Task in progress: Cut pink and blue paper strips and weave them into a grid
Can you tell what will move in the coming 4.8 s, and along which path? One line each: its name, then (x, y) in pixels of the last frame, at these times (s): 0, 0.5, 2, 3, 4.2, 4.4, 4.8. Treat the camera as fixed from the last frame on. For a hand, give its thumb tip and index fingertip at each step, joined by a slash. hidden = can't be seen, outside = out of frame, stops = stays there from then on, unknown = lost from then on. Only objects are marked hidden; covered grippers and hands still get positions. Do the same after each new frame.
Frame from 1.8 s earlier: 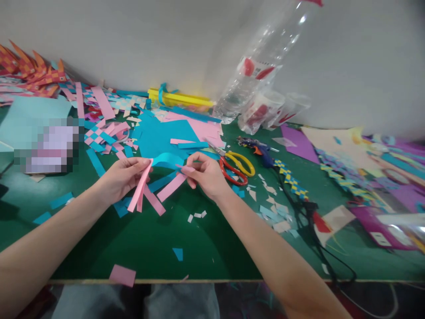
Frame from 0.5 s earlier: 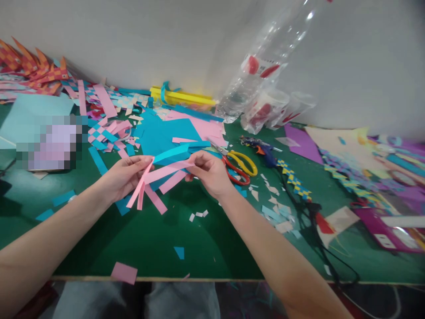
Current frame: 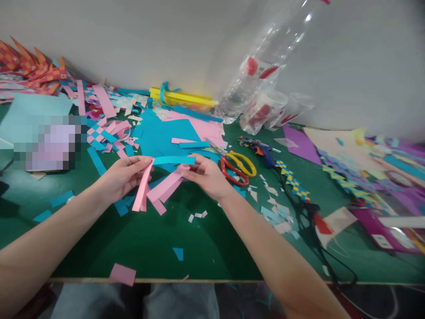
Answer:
pink and blue paper weave: (156, 164) (159, 169) (153, 162) (160, 165) (164, 170) stops
folded pink paper strip: (167, 185) (173, 191) (177, 178) (178, 178) (180, 184) (182, 178) (180, 185)
left hand: (153, 159)/(152, 163) (157, 163)/(156, 166) (150, 156)/(148, 157) (157, 160)/(154, 163) (160, 162)/(156, 167) stops
right hand: (180, 172)/(184, 165) (178, 175)/(183, 168) (174, 168)/(171, 166) (176, 167)/(173, 169) (173, 171)/(171, 178) (177, 168)/(172, 174) (177, 169)/(169, 183)

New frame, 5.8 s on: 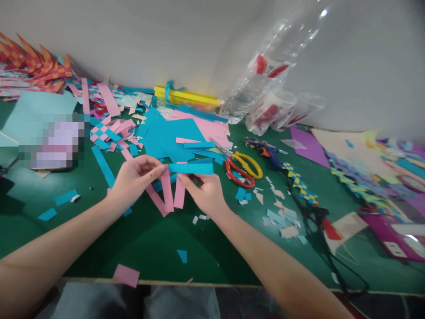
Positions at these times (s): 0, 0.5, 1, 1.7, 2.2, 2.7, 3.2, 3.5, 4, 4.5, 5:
pink and blue paper weave: (171, 172) (173, 174) (174, 176) (173, 174) (169, 176) (173, 176) (176, 183) (173, 183) (173, 189) stops
folded pink paper strip: (180, 192) (186, 189) (184, 200) (178, 189) (176, 178) (178, 184) (181, 200) (176, 198) (176, 201) stops
left hand: (168, 167)/(163, 170) (169, 169)/(165, 172) (167, 168)/(163, 172) (166, 166)/(161, 171) (164, 164)/(158, 170) (168, 168)/(162, 174) (171, 171)/(164, 176) (169, 170)/(164, 175) (174, 176)/(174, 171) (172, 177)/(173, 177) (172, 175)/(173, 173)
right hand: (179, 174)/(174, 176) (178, 176)/(171, 171) (173, 180)/(170, 178) (176, 176)/(172, 176) (176, 179)/(171, 174) (180, 174)/(177, 173) (174, 183)/(173, 174) (177, 178)/(175, 176) (179, 177)/(176, 178) (178, 179)/(175, 181) (180, 176)/(177, 178)

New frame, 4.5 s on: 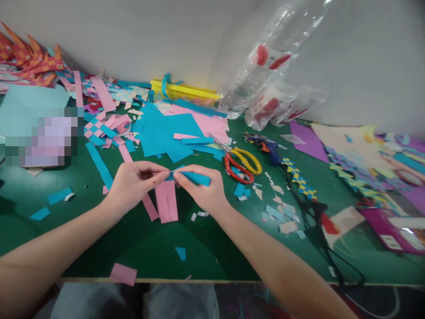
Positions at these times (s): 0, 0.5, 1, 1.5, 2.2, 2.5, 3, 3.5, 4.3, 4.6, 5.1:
pink and blue paper weave: (169, 188) (170, 186) (166, 181) (165, 181) (166, 182) (162, 178) (142, 168) (154, 198) (154, 206) stops
folded pink paper strip: (172, 201) (174, 200) (169, 192) (168, 193) (169, 194) (166, 189) hidden hidden hidden hidden hidden
folded pink paper strip: (185, 136) (185, 136) (185, 136) (185, 136) (189, 137) (206, 111) (205, 143) (198, 164) (189, 185) (185, 189) (190, 195)
left hand: (169, 173)/(170, 173) (169, 171)/(170, 170) (167, 166)/(163, 166) (165, 166)/(164, 165) (165, 167)/(164, 167) (161, 162)/(160, 163) (142, 143)/(142, 145) (163, 182)/(161, 183) (163, 194)/(162, 194) stops
right hand: (175, 175)/(172, 177) (177, 172)/(174, 174) (198, 151)/(194, 155) (193, 141)/(191, 130) (191, 138)/(192, 140) (207, 113)/(203, 117) (208, 145)/(208, 150) (199, 158)/(200, 163) (190, 177)/(191, 181) (189, 182)/(190, 186) (188, 189)/(193, 193)

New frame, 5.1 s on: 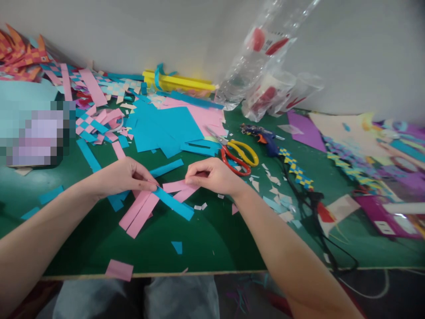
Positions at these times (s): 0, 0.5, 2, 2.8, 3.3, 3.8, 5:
folded pink paper strip: (181, 189) (177, 192) (184, 192) (185, 199) (183, 203) (175, 197) (161, 207)
right hand: (182, 184)/(187, 188) (184, 185)/(188, 190) (187, 183)/(193, 189) (186, 187)/(192, 192) (183, 192)/(190, 196) (177, 188)/(182, 192) (164, 201)/(169, 205)

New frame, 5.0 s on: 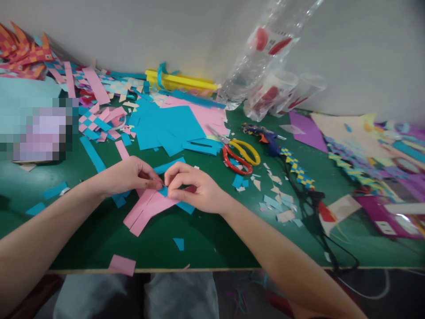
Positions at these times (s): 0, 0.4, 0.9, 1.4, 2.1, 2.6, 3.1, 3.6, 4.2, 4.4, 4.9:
pink and blue paper weave: (152, 201) (151, 204) (156, 184) (161, 183) (166, 182) (168, 176) (172, 182) (170, 182) (168, 186) (168, 190) (179, 175)
folded pink paper strip: (164, 203) (161, 208) (172, 179) (173, 190) (175, 189) (177, 182) hidden hidden hidden hidden hidden
left hand: (160, 188)/(161, 190) (162, 189)/(160, 193) (161, 168)/(159, 168) (163, 169)/(162, 168) (165, 167)/(165, 167) (162, 161)/(162, 163) (170, 167)/(169, 168) (166, 164)/(164, 169) (168, 169)/(165, 173) (169, 171)/(167, 174) (140, 148)/(145, 146)
right hand: (168, 197)/(172, 201) (160, 208)/(161, 200) (183, 158)/(182, 151) (177, 164)/(175, 166) (178, 165)/(182, 161) (170, 170)/(168, 166) (166, 175)/(170, 178) (161, 183)/(180, 194) (167, 174)/(166, 176) (166, 176)/(167, 175) (182, 159)/(184, 162)

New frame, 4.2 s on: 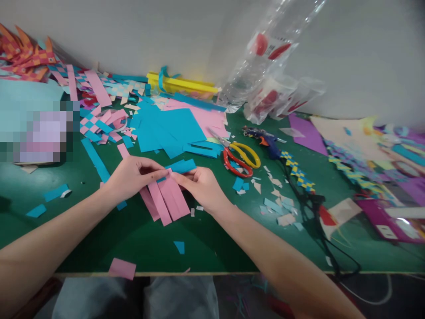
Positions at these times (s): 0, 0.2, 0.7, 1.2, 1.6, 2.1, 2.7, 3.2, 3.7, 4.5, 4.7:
pink and blue paper weave: (169, 189) (169, 192) (180, 178) (185, 173) (196, 159) (199, 159) (199, 159) (199, 161) (203, 167) (230, 202) (206, 200)
folded blue paper strip: (158, 173) (158, 173) (158, 173) (158, 173) (166, 169) (157, 156) (143, 144) (156, 168) (158, 171) (164, 172) (159, 167)
left hand: (169, 172)/(167, 175) (170, 174)/(168, 176) (141, 150)/(147, 148) (163, 180)/(162, 167) (155, 167)/(156, 170) (142, 156)/(149, 156) (141, 146)/(139, 143) (144, 151)/(133, 155) (151, 155)/(148, 145) (156, 158)/(156, 150) (156, 158)/(156, 150)
right hand: (168, 177)/(167, 178) (168, 178)/(169, 177) (184, 162)/(185, 164) (190, 157)/(200, 165) (208, 143)/(218, 155) (211, 141)/(221, 156) (212, 141)/(220, 156) (210, 143)/(220, 159) (215, 143)/(222, 162) (233, 172)/(227, 178) (196, 170)/(210, 176)

